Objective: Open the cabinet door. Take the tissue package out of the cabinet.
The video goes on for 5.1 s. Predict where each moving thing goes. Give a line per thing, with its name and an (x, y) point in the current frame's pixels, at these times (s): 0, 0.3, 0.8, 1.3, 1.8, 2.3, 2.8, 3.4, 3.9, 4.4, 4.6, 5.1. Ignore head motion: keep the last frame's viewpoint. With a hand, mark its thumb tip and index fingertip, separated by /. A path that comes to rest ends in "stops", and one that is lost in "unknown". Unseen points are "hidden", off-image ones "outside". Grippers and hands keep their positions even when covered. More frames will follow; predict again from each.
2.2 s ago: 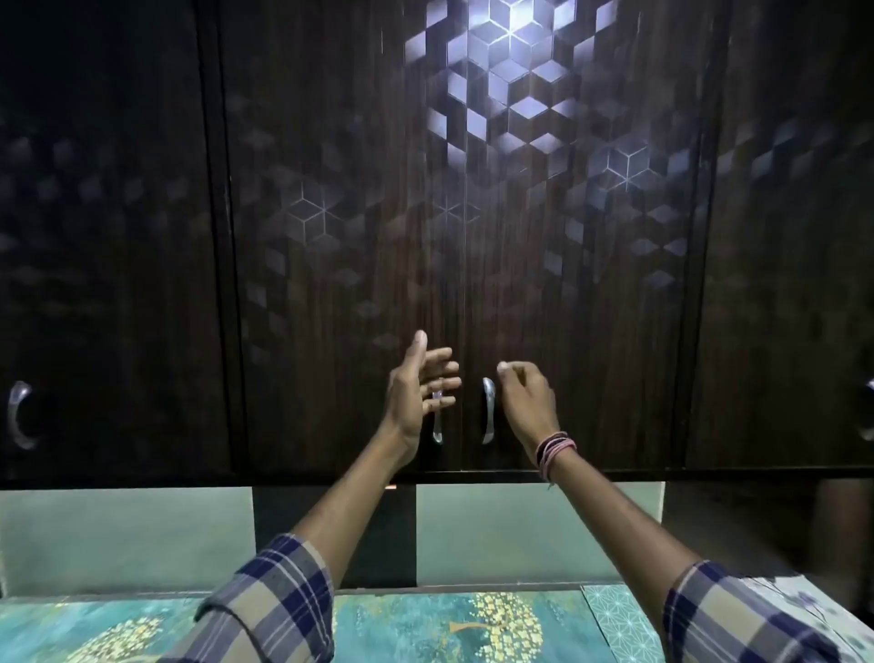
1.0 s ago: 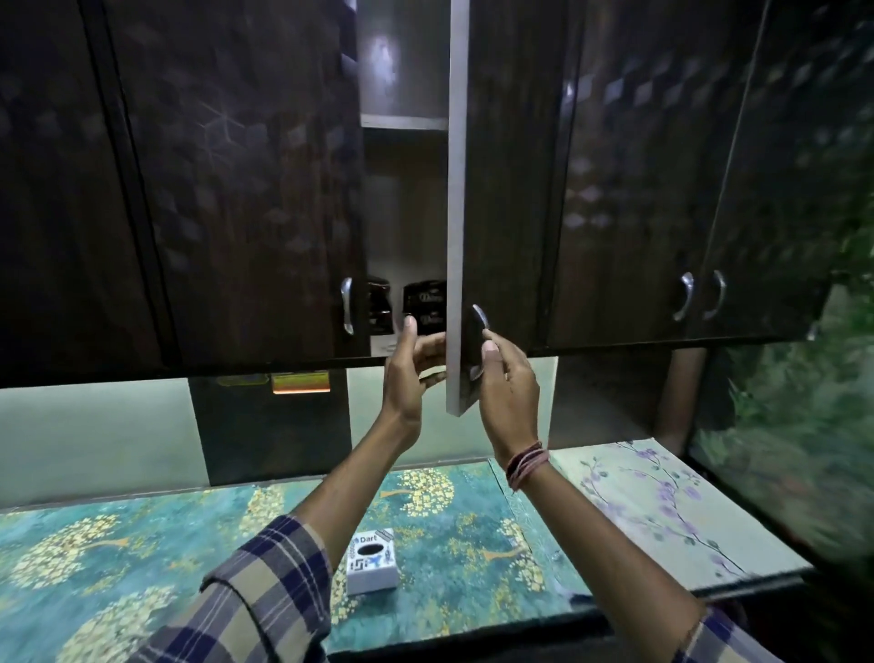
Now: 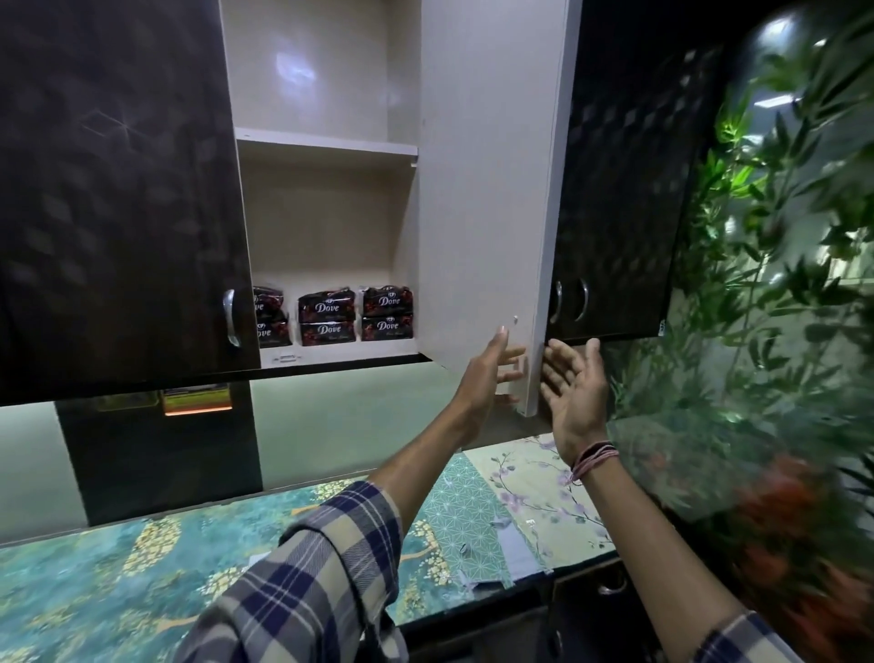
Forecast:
dark wooden cabinet door (right-hinged): (492, 198) (396, 278) stops
dark wooden cabinet door (left-hinged): (123, 191) (123, 191) (123, 191) (112, 216) (50, 236) outside outside stops
black and clear Dove tissue package: (268, 303) (268, 303) (268, 303) (268, 303) (268, 303) (268, 303) (268, 303) (268, 303) (268, 303) (247, 307) (245, 302) (227, 287)
left hand: (504, 329)/(528, 351) (399, 316)/(437, 339) (184, 298)/(213, 309) (207, 303)/(240, 314) (114, 394)/(105, 363) outside (1, 427)/outside (177, 299)/(192, 299) (174, 267)/(198, 278) (154, 271)/(177, 285) (153, 272)/(178, 285) (129, 287)/(161, 292)
right hand: (590, 343)/(546, 340) (503, 312)/(469, 312) (300, 299)/(277, 311) (255, 326)/(238, 332) (175, 350)/(134, 368) outside (35, 350)/outside (256, 280)/(248, 294) (253, 281)/(270, 279) (239, 310)/(258, 311) (242, 309)/(254, 310) (227, 298)/(238, 294)

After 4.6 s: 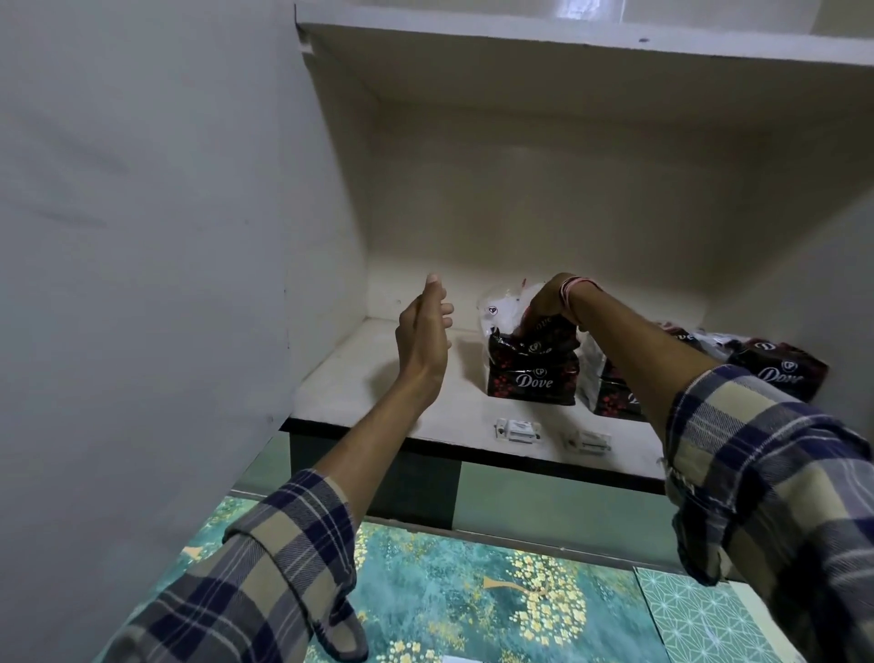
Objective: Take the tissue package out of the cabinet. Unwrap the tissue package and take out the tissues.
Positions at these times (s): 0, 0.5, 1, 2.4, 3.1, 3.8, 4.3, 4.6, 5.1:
black and clear Dove tissue package: (529, 332) (543, 324) (530, 618) (420, 613) (381, 659) outside (361, 650) stops
stack of white tissues: hidden (530, 297) (516, 600) (424, 617) outside outside outside stops
left hand: (433, 277)/(455, 297) (406, 302)/(438, 310) (370, 562)/(402, 552) (395, 618)/(391, 620) (360, 660)/outside (344, 652)/outside outside outside (434, 662)/outside
right hand: (518, 340)/(534, 344) (533, 340)/(539, 327) (516, 639)/(515, 593) (468, 606)/(466, 600) outside/(458, 662) outside outside outside/(467, 661) outside

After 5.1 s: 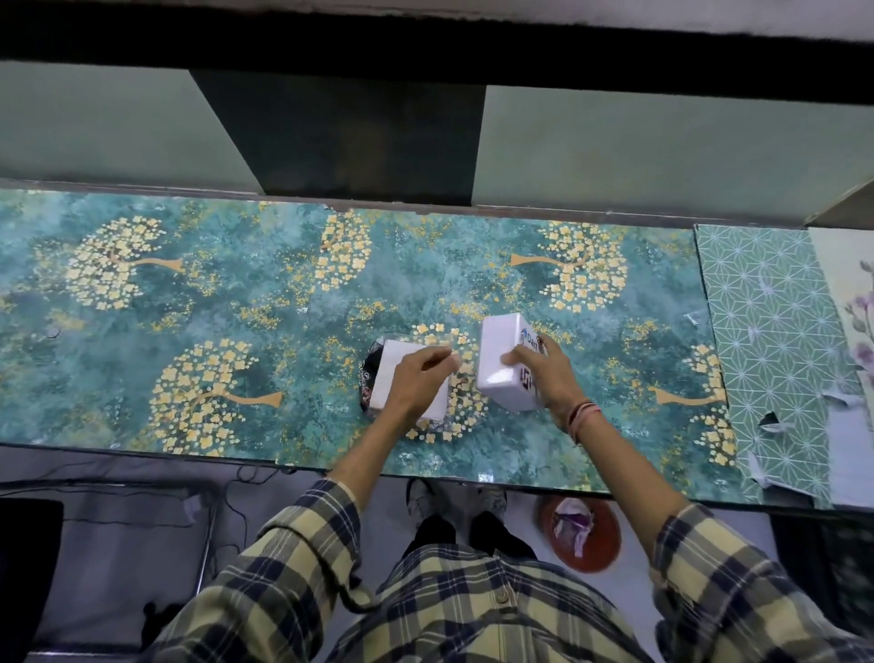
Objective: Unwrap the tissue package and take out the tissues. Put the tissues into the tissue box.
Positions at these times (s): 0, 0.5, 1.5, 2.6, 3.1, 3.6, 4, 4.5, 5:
stack of white tissues: (407, 379) (407, 379) (407, 379) (417, 379) (413, 379) (420, 374) (450, 356) (502, 373) (525, 389)
white Dart tissue box: (511, 361) (527, 364) (523, 392) (520, 374) (529, 360) stops
left hand: (459, 357)/(453, 352) (503, 361)/(512, 360) (485, 371)/(492, 376) (387, 374)/(380, 376) (408, 369)/(386, 374) (426, 364)/(408, 371) (441, 347)/(446, 347) (501, 347)/(502, 351) (509, 396)/(503, 398)
right hand: (506, 355)/(521, 347) (536, 369)/(526, 333) (548, 405)/(535, 410) (529, 328)/(538, 334) (437, 390)/(436, 388) (449, 373)/(444, 383) (511, 313)/(469, 344) (548, 327)/(510, 349) (541, 385)/(545, 385)

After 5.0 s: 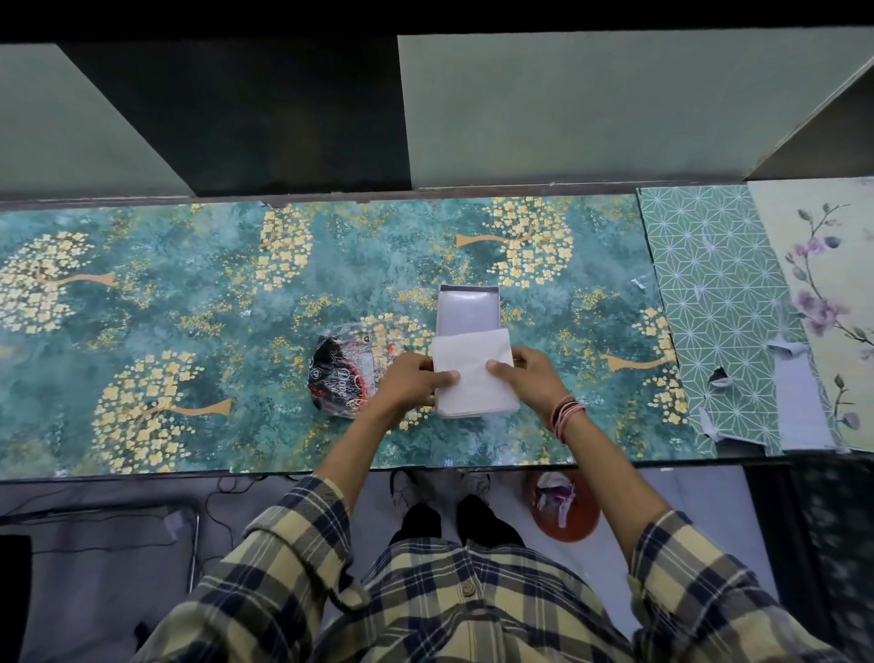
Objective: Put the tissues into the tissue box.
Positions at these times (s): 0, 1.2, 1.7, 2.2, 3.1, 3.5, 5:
left hand: (456, 379)/(451, 381) (462, 357)/(451, 340) (450, 375)/(436, 352) (452, 371)/(420, 342) (454, 390)/(456, 378) (451, 393)/(455, 380) (453, 389)/(460, 359)
right hand: (488, 364)/(494, 364) (476, 346)/(489, 339) (477, 367)/(493, 361) (478, 372)/(494, 369) (485, 388)/(480, 381) (483, 392)/(480, 383) (478, 357)/(477, 344)

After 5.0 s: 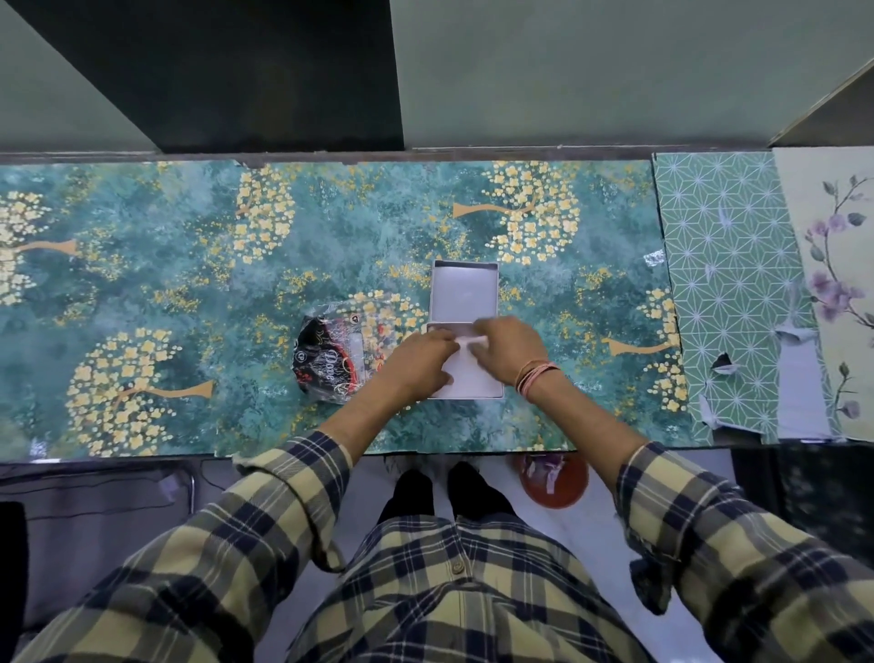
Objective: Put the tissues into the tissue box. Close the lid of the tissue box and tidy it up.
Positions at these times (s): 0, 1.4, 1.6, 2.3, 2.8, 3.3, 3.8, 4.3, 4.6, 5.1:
stack of white tissues: (466, 365) (465, 388) hidden hidden hidden hidden hidden hidden hidden hidden
white Dart tissue box: (464, 331) (462, 349) (467, 359) (464, 363) (464, 361) (466, 351) (478, 333) (468, 332) (480, 393) (466, 353)
left hand: (447, 375)/(455, 342) (439, 330)/(443, 316) (436, 347)/(443, 334) (436, 356)/(429, 357) (435, 353)/(421, 357) (427, 356)/(435, 349) (431, 323)/(434, 327) (447, 356)/(442, 345) (452, 367)/(461, 360) (437, 351)/(443, 363)
right hand: (473, 342)/(473, 328) (499, 347)/(496, 329) (507, 360)/(508, 343) (498, 360)/(503, 352) (501, 361)/(501, 365) (499, 347)/(498, 335) (505, 331)/(513, 327) (500, 339)/(509, 325) (490, 351)/(478, 334) (486, 350)/(483, 354)

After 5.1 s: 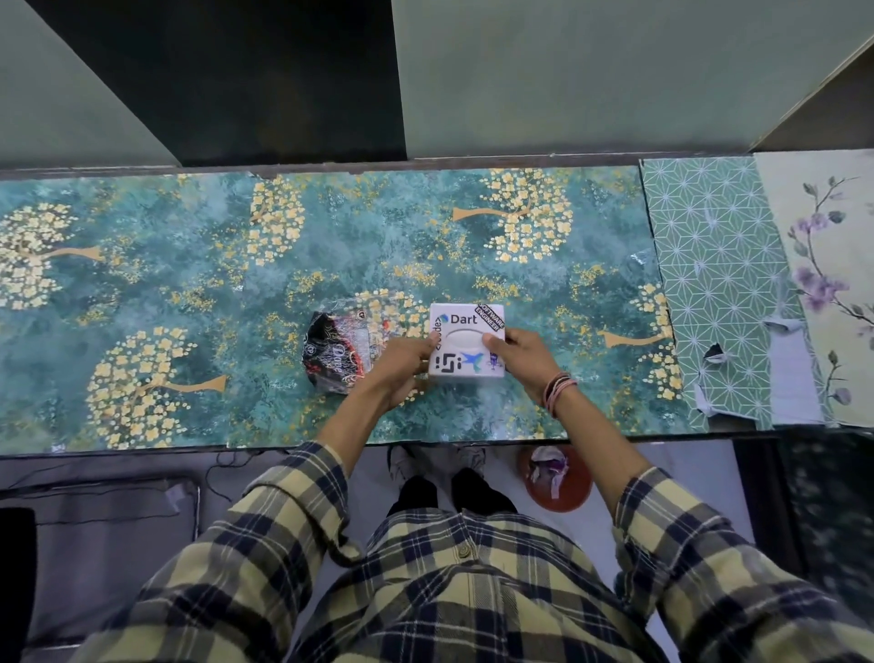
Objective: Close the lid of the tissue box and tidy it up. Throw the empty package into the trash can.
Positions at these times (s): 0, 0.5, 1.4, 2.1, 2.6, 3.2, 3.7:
black and clear Dove tissue package: (348, 346) (348, 346) (348, 346) (336, 343) (354, 331) (460, 428) (533, 548)
left hand: (439, 340)/(445, 352) (433, 339)/(441, 355) (432, 338)/(438, 358) (361, 333)/(356, 317) (313, 327)/(313, 304) (439, 388)/(441, 372) (496, 508)/(518, 497)
right hand: (486, 340)/(483, 344) (477, 336)/(474, 342) (479, 335)/(479, 342) (497, 308)/(501, 315) (425, 351)/(425, 360) (479, 396)/(469, 381) (544, 524)/(527, 506)

